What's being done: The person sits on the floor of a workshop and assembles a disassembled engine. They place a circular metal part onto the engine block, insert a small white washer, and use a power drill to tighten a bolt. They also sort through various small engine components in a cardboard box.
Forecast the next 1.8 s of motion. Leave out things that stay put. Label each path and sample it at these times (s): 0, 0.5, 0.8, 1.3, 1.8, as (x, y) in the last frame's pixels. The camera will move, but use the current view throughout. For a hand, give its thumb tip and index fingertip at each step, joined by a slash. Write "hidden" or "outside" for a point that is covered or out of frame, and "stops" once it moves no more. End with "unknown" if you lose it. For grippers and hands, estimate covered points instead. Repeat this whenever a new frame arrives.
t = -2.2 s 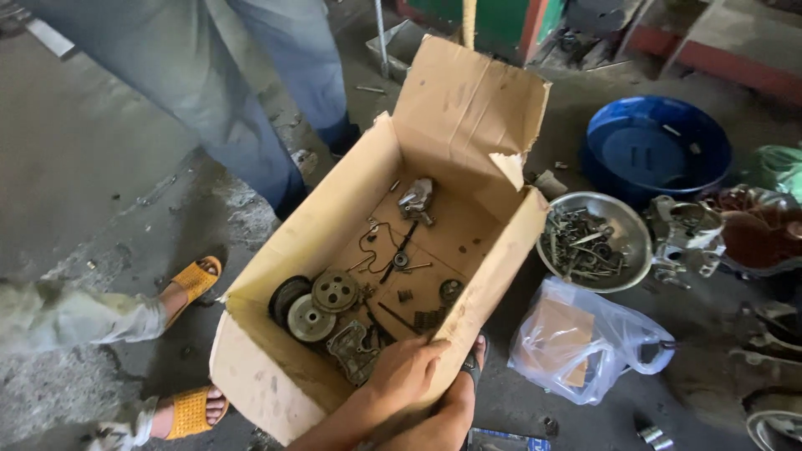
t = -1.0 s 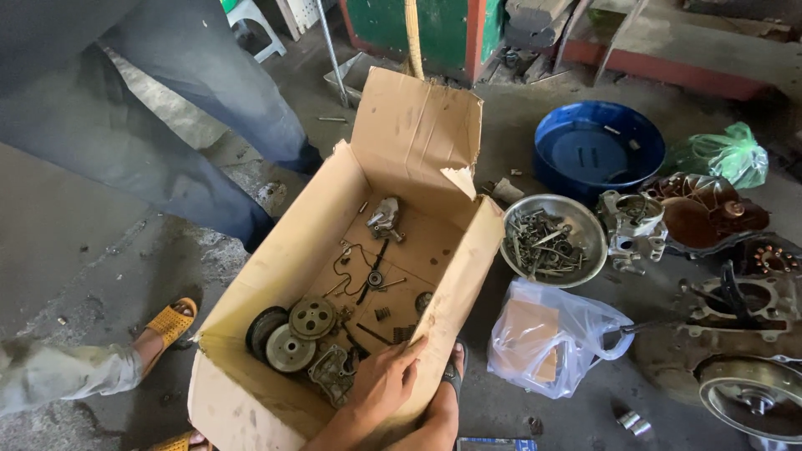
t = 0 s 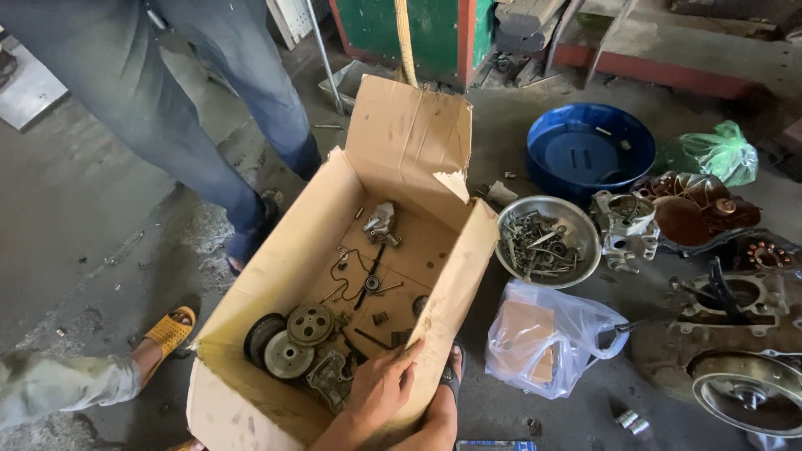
right hand: (460, 353)/(418, 338) (460, 356)/(420, 335) (464, 360)/(424, 339) (458, 374)/(428, 341) (458, 354)/(419, 338)

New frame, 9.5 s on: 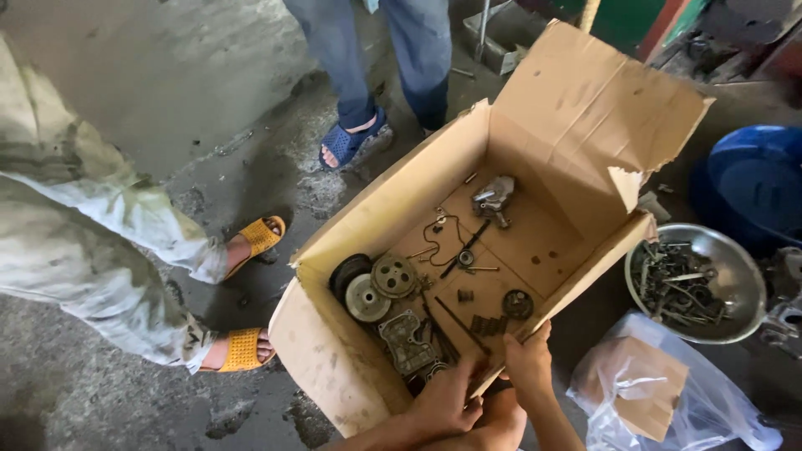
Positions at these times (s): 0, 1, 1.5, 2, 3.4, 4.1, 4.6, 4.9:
small metal nut: hidden hidden hidden hidden (405, 261) (454, 275) hidden hidden
left hand: (481, 397)/(475, 364) (396, 267)/(397, 269) (398, 264)/(398, 258) (398, 266)/(401, 264) (415, 276)/(412, 267) (475, 288)/(473, 281) (447, 273)/(447, 267) (410, 270)/(411, 270)

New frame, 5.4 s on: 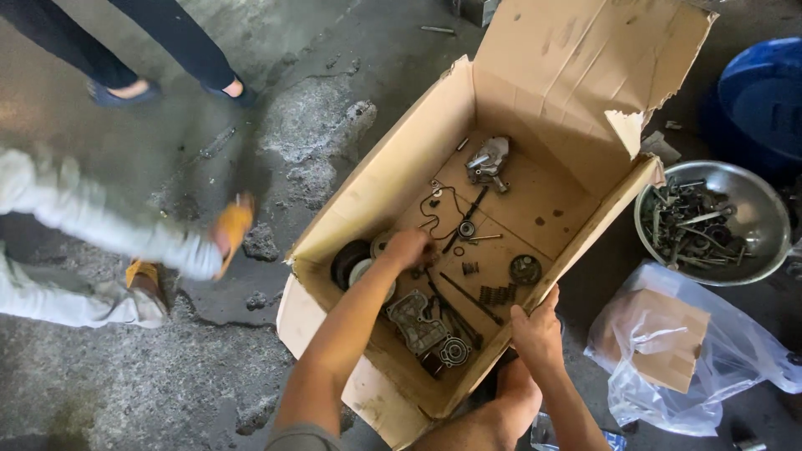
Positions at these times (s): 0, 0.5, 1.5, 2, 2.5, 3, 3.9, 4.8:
open cardboard box: (464, 231) (458, 229) (480, 212) (481, 209) (475, 219) (478, 219) (470, 221) (495, 229)
small white washer: (436, 193) (436, 193) (436, 193) (436, 193) (436, 193) (436, 193) (447, 198) (471, 173)
left hand: (429, 250)/(435, 242) (411, 260)/(411, 259) (426, 200)/(422, 184) (429, 215)/(440, 190) (437, 219)/(432, 195) (423, 204)/(428, 192) (450, 202)/(440, 202) (466, 168)/(463, 175)
right hand: (518, 307)/(557, 282) (517, 307)/(553, 279) (508, 312)/(552, 284) (506, 310)/(550, 285) (501, 313)/(547, 290) (501, 313)/(548, 288) (503, 321)/(530, 294) (515, 302)/(564, 285)

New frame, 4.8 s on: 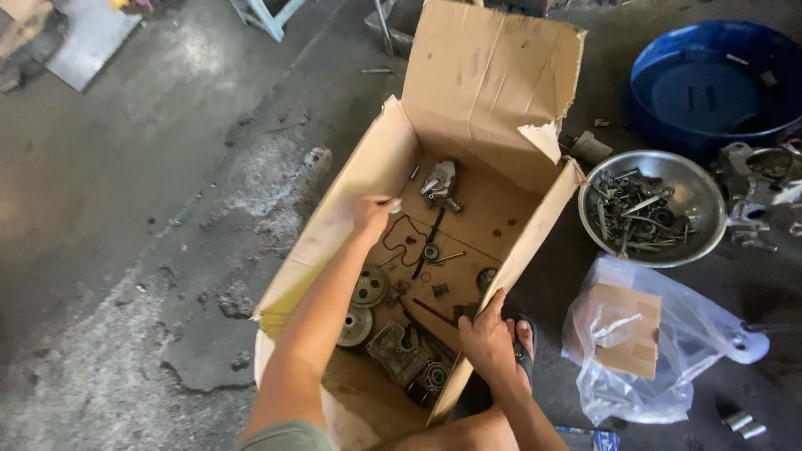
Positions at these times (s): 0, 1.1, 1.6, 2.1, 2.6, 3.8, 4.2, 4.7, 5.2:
small white washer: (395, 205) outside outside outside outside outside outside outside outside
left hand: (398, 199)/(397, 205) outside outside outside outside outside outside outside outside
right hand: (466, 318)/(508, 291) outside outside outside outside outside outside outside outside

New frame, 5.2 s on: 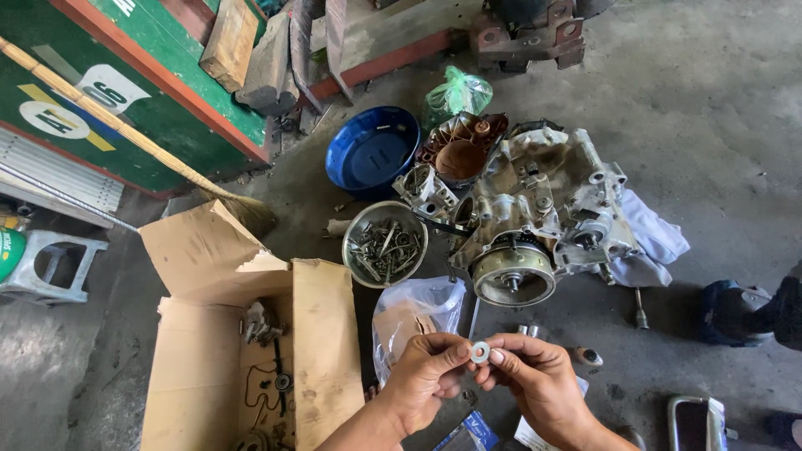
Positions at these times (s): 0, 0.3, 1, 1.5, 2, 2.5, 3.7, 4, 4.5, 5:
small white washer: (480, 352) (480, 352) (487, 349) (498, 346) (513, 290) (514, 284) (514, 281) (514, 281) (514, 281) hidden
small metal nut: hidden hidden hidden hidden hidden hidden (463, 351) (483, 330) (517, 296) (515, 288)
left hand: (463, 346)/(468, 359) (461, 344)/(473, 359) (474, 349)/(482, 352) (483, 336)/(482, 353) (483, 341)/(491, 365) (482, 347)/(491, 370) (433, 321)/(467, 323) (442, 331)/(476, 315) (442, 333)/(464, 327) (445, 341)/(473, 349)
right hand: (497, 355)/(484, 346) (499, 353)/(484, 345) (507, 348)/(493, 340) (513, 348)/(512, 336) (524, 296)/(520, 292) (525, 294)/(525, 290) (471, 371)/(469, 343) (476, 367)/(470, 341) (516, 306)/(527, 291) (516, 302)/(519, 286)

